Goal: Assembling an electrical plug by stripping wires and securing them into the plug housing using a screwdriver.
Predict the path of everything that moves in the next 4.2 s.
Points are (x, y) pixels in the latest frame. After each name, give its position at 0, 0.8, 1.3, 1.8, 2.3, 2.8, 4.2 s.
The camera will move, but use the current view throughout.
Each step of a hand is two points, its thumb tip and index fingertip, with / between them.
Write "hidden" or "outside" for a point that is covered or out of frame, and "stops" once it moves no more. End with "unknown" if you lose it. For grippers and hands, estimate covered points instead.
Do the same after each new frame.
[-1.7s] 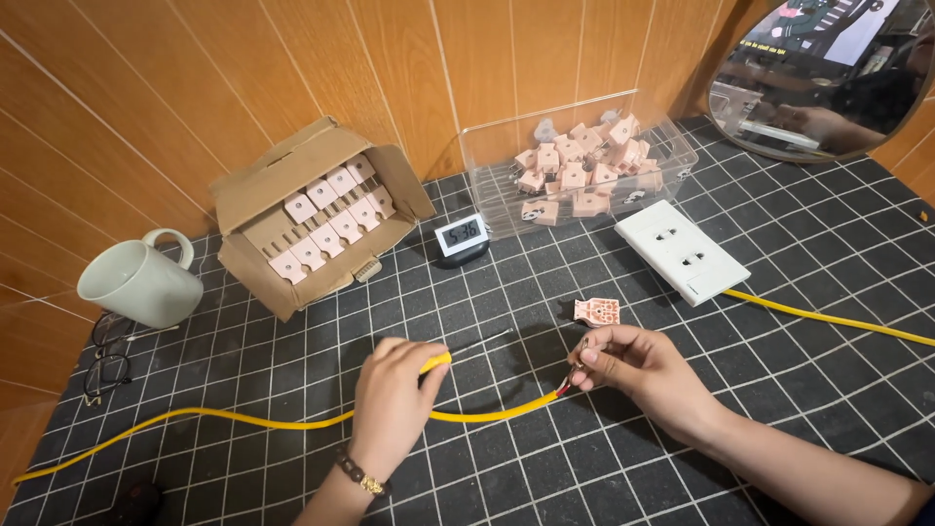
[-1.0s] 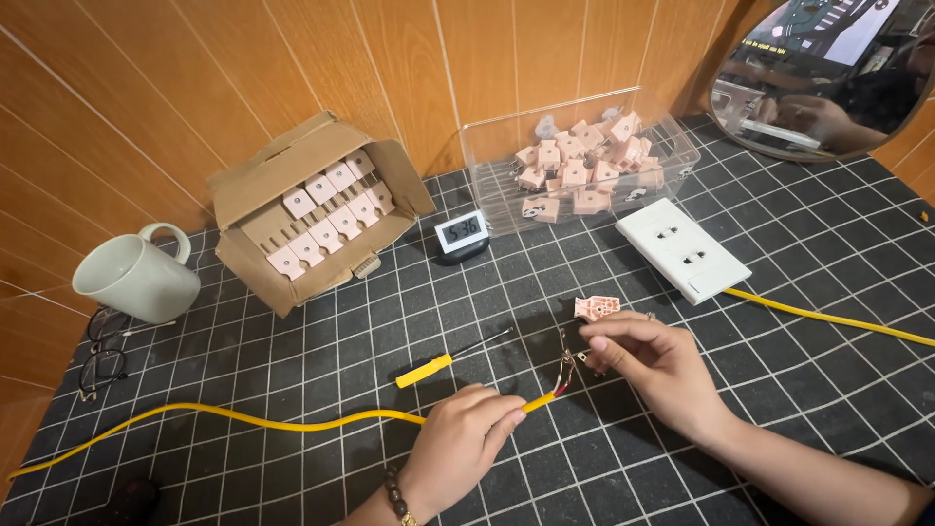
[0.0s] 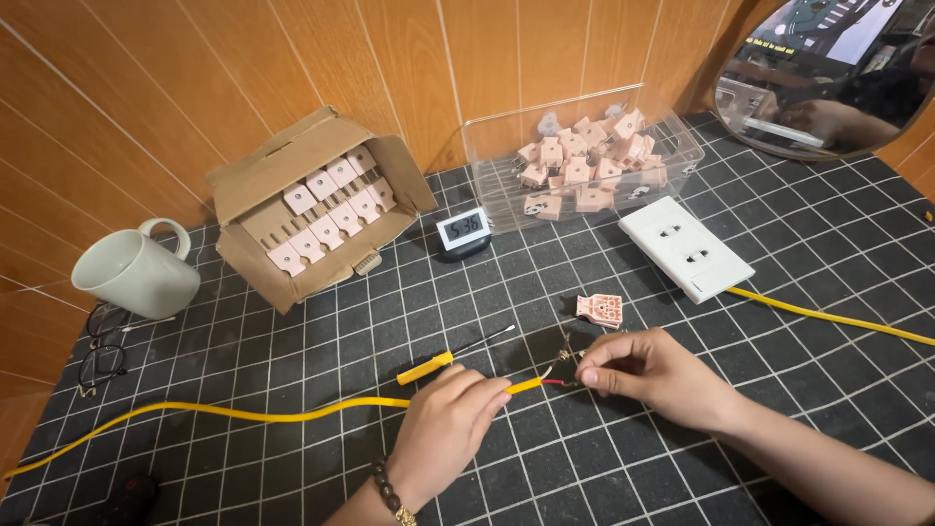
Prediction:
yellow-handled screwdriver: (449, 357) (449, 357) (449, 357) (449, 357) (449, 357) (449, 357) (481, 389)
brass plug prong: (577, 380) (586, 359) (578, 359) (579, 366) (581, 370) (581, 365) (582, 360)
left hand: (509, 400)/(508, 383) (510, 399)/(512, 384) (512, 404)/(517, 391) (522, 414)/(525, 403) (518, 406)/(521, 403) (511, 399)/(515, 396) (472, 388)/(474, 387)
right hand: (582, 381)/(578, 386) (592, 375)/(597, 367) (583, 372)/(583, 368) (590, 368)/(582, 362) (594, 365)/(582, 367) (597, 358)/(579, 352) (591, 372)/(581, 362)

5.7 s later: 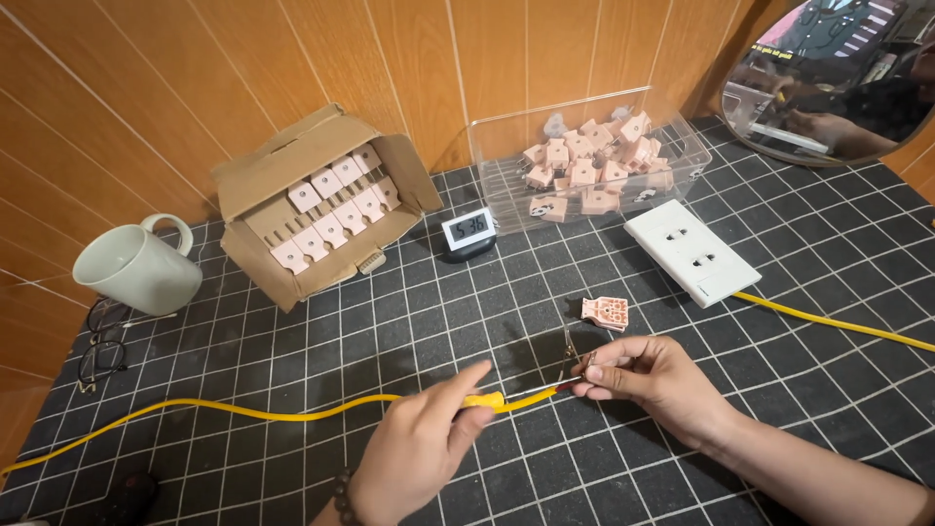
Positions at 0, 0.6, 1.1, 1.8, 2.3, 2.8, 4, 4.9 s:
yellow-handled screwdriver: (494, 399) (497, 402) (483, 378) (453, 357) stops
yellow electrical cable: (304, 416) (305, 418) (302, 422) (308, 423) (307, 422) (308, 421) (312, 443) (314, 452)
pink plug housing base: (608, 311) (608, 311) (608, 311) (608, 311) (608, 311) (577, 347) (593, 366) (581, 372)
brass plug prong: (583, 367) (582, 370) (581, 364) (586, 377) (551, 341) (551, 342) (578, 357) (586, 363)
left hand: (486, 415)/(485, 366) (496, 412)/(494, 392) (485, 393)/(486, 370) (525, 423)/(527, 410) (515, 405)/(520, 396) (516, 406)/(520, 396) (524, 420)/(545, 394) (513, 419)/(540, 397)
right hand: (591, 376)/(583, 371) (588, 378)/(580, 374) (591, 369)/(585, 364) (592, 380)/(578, 371) (578, 393)/(589, 306) (578, 398)/(565, 345) (593, 360)/(574, 368) (576, 396)/(557, 375)

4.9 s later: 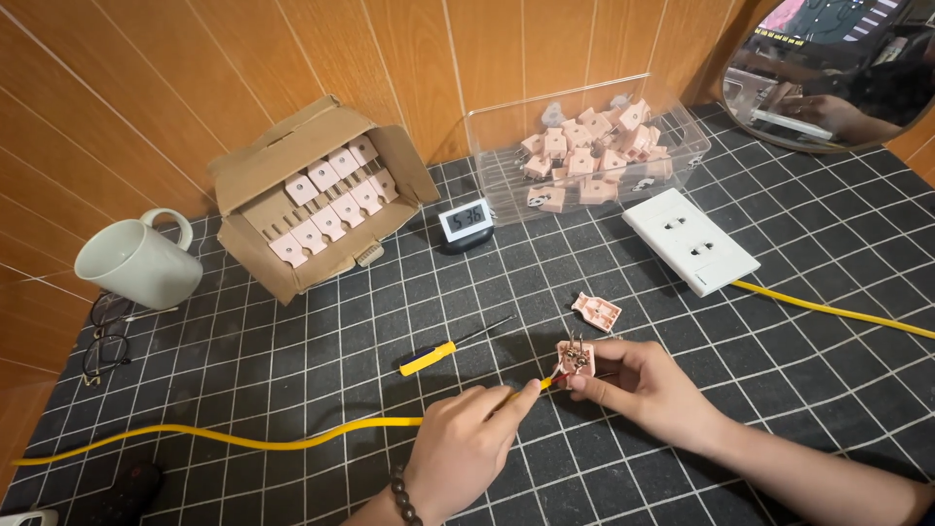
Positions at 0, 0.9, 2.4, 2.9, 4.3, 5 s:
yellow electrical cable: (313, 441) (315, 478) (322, 473) (321, 469) (320, 472) (289, 475)
pink plug housing base: (576, 361) (578, 367) (572, 399) (568, 402) (568, 405) (569, 414)
brass plug prong: (581, 352) (581, 349) (573, 373) (568, 376) (567, 378) (567, 385)
left hand: (510, 409)/(536, 387) (532, 432)/(555, 409) (558, 371)/(552, 374) (561, 375)/(554, 377) (558, 372)/(554, 384) (562, 321)/(567, 318)
right hand: (572, 385)/(553, 365) (581, 360)/(556, 366) (567, 386)/(546, 405) (561, 396)/(548, 417) (560, 402)/(553, 420) (556, 411)/(551, 428)

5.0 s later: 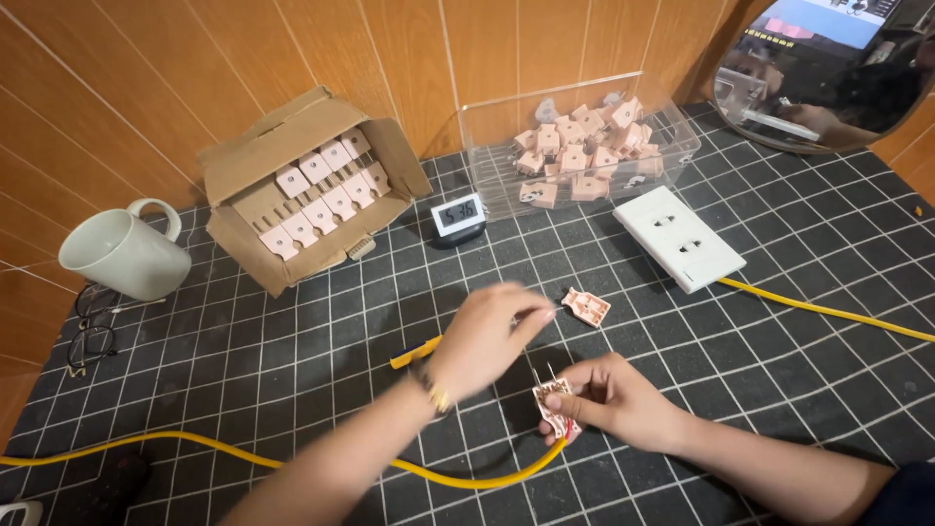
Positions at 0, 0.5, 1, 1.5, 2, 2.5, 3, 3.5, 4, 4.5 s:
yellow electrical cable: (278, 466) (276, 465) (298, 468) (303, 466) (302, 460) (303, 449) stops
pink plug housing base: (557, 408) (558, 414) (555, 396) (559, 384) (558, 379) (560, 377) (560, 390) (557, 389) (555, 383) (561, 375)
pink plug housing cover: (587, 307) (549, 338) (487, 341) (498, 350) (521, 372) (520, 373) (549, 386) (548, 379) (551, 378) (561, 370)
brass plug prong: (555, 380) (556, 387) (559, 370) (565, 356) (564, 353) (566, 350) hidden hidden hidden hidden
left hand: (552, 317)/(557, 314) (543, 353)/(550, 336) (475, 336)/(498, 335) (490, 356)/(489, 311) (524, 397)/(526, 345) (530, 401)/(526, 352) (552, 413)/(553, 374) (542, 402)/(551, 364) (553, 409)/(551, 366) (564, 429)/(553, 370)
right hand: (544, 405)/(539, 422) (546, 414)/(543, 430) (548, 392)/(539, 409) (552, 377)/(526, 380) (554, 370)/(535, 388) (555, 368)/(537, 381) (549, 380)/(533, 400) (546, 393)/(525, 387) (559, 398)/(527, 386) (548, 394)/(529, 375)

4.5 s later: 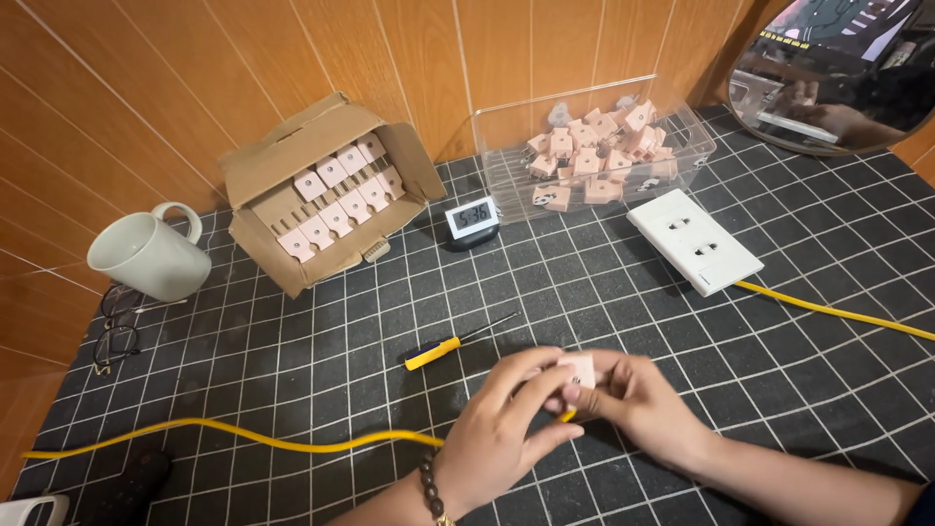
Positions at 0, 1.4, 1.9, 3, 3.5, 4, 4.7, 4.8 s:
yellow-handled screwdriver: (454, 343) (505, 356) (515, 372) (526, 384) (519, 384) (514, 385) (534, 384) (534, 382)
yellow electrical cable: (324, 449) (327, 420) stops
pink plug housing base: (577, 377) (588, 336) (587, 339) (581, 343) stops
pink plug housing cover: (577, 373) (587, 335) (585, 339) (578, 343) stops
left hand: (581, 431)/(570, 372) (510, 379)/(505, 356) (522, 390)/(514, 378) (519, 391)/(534, 394) (526, 400)/(510, 381) (528, 398)/(505, 364) (530, 412)/(535, 391) (527, 413)/(526, 392)
right hand: (564, 397)/(544, 378) (578, 354)/(565, 324) (574, 358)/(559, 345) (569, 366)/(558, 343) stops

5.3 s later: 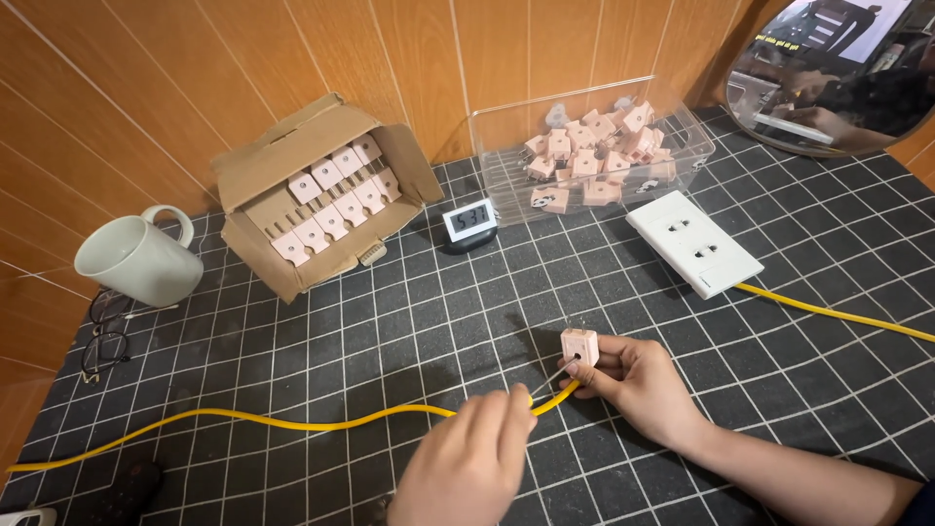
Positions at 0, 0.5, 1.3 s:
yellow-handled screwdriver: (527, 399) (527, 398) (396, 353)
pink plug housing base: (581, 349) (582, 349) (593, 330)
pink plug housing cover: (579, 349) (579, 349) (590, 329)
left hand: (533, 415)/(520, 388) (530, 407)/(516, 387) (488, 361)/(493, 339)
right hand: (569, 371)/(556, 355) (569, 369)/(557, 356) (605, 337)/(564, 309)

